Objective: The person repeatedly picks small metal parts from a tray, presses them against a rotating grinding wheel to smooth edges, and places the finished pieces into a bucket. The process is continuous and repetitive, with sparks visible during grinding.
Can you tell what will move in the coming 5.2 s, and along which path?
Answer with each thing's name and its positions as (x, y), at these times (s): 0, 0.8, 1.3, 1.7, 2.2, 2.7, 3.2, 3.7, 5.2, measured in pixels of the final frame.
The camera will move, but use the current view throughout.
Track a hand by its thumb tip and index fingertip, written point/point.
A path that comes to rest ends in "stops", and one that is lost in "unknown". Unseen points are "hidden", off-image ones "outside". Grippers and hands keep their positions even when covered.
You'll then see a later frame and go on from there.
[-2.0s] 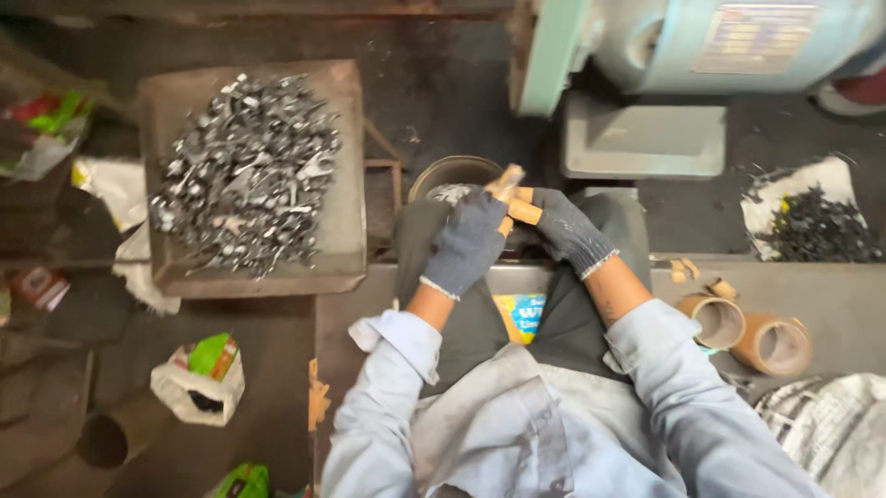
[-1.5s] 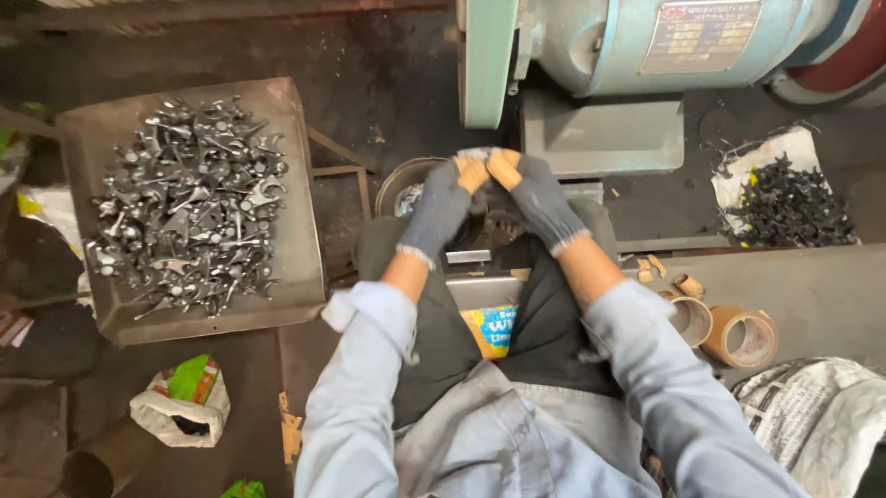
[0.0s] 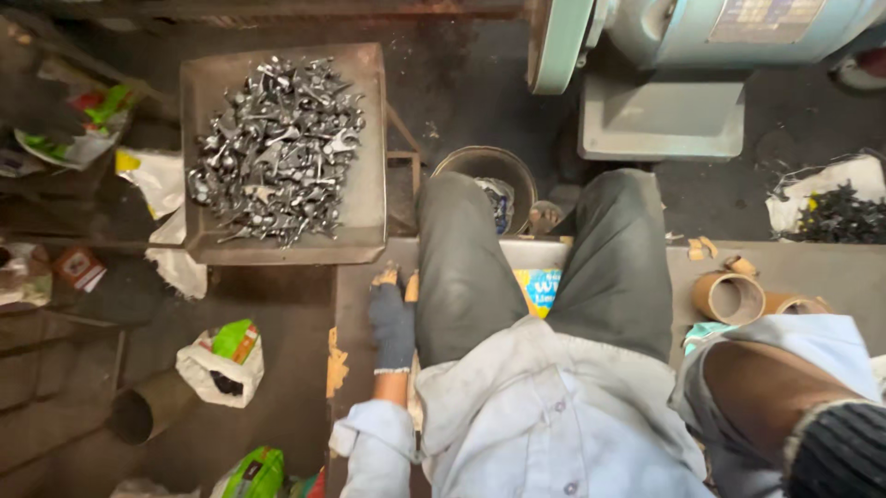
small metal part: hidden hidden hidden hidden (531, 181) (531, 118) (560, 113) hidden hidden
left hand: (412, 278)/(393, 267) (405, 266)/(383, 258) (356, 149)/(350, 142) (349, 147)/(345, 143) (534, 190)/(537, 189) (536, 122)/(540, 122) (555, 124)/(548, 124) (357, 145)/(352, 142) (541, 135)/(539, 136)

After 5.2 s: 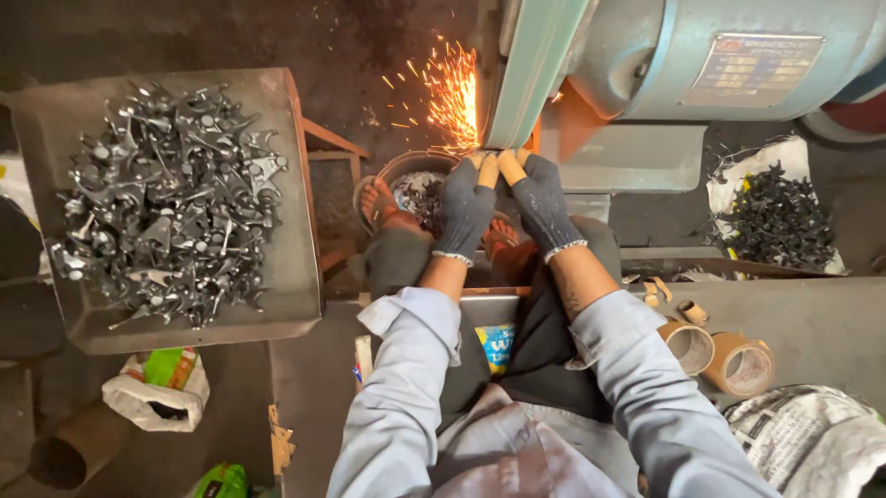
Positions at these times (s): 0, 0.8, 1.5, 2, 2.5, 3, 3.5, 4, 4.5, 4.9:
small metal part: hidden hidden (507, 221) (485, 148) (505, 152) hidden hidden hidden hidden hidden
small metal part: hidden hidden hidden hidden hidden hidden (493, 205) (490, 150) (510, 151) hidden
left hand: (491, 161)/(488, 159) (284, 160)/(283, 160) (510, 236)/(510, 228) (489, 154)/(489, 152) (490, 161)/(480, 155) (333, 187)/(330, 182) (492, 221)/(490, 222) (488, 157)/(484, 154) (495, 164)/(483, 158) (249, 122)/(233, 127)
right hand: (505, 154)/(495, 169) (447, 271)/(449, 231) (529, 232)/(502, 222) (498, 149)/(488, 164) (518, 165)/(521, 151) (448, 254)/(451, 216) (516, 211)/(497, 214) (504, 153)/(492, 170) (520, 166)/(515, 157) (451, 272)/(454, 240)

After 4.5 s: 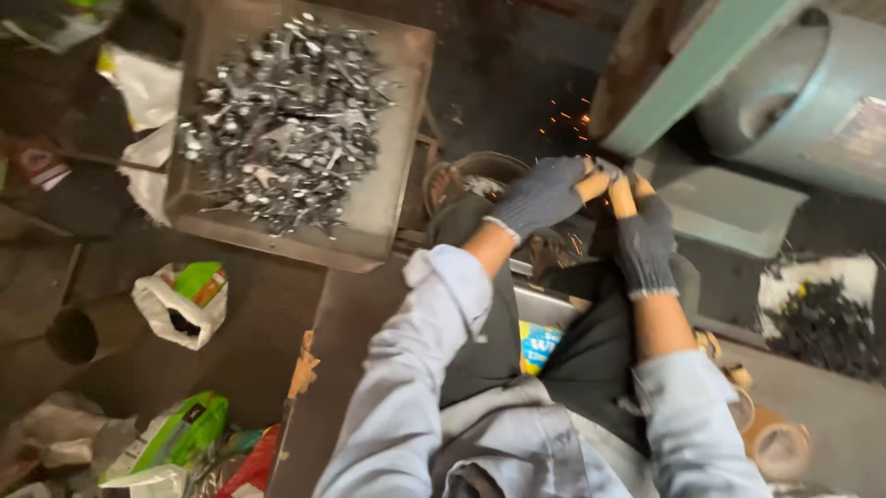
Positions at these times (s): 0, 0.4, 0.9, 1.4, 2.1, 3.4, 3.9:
small metal part: hidden hidden (568, 212) (580, 159) hidden hidden hidden
small metal part: hidden hidden hidden hidden hidden (589, 193) (590, 168)
left hand: (591, 176)/(578, 170) (382, 75)/(365, 77) (561, 223)/(559, 208) (581, 165)/(582, 167) (482, 148)/(479, 134) (581, 204)/(576, 206) (587, 176)/(588, 174)
right hand: (616, 183)/(610, 176) (519, 262)/(527, 235) (574, 228)/(562, 213) (595, 161)/(577, 170) (586, 211)/(600, 191) (604, 211)/(584, 206) (606, 172)/(589, 182)

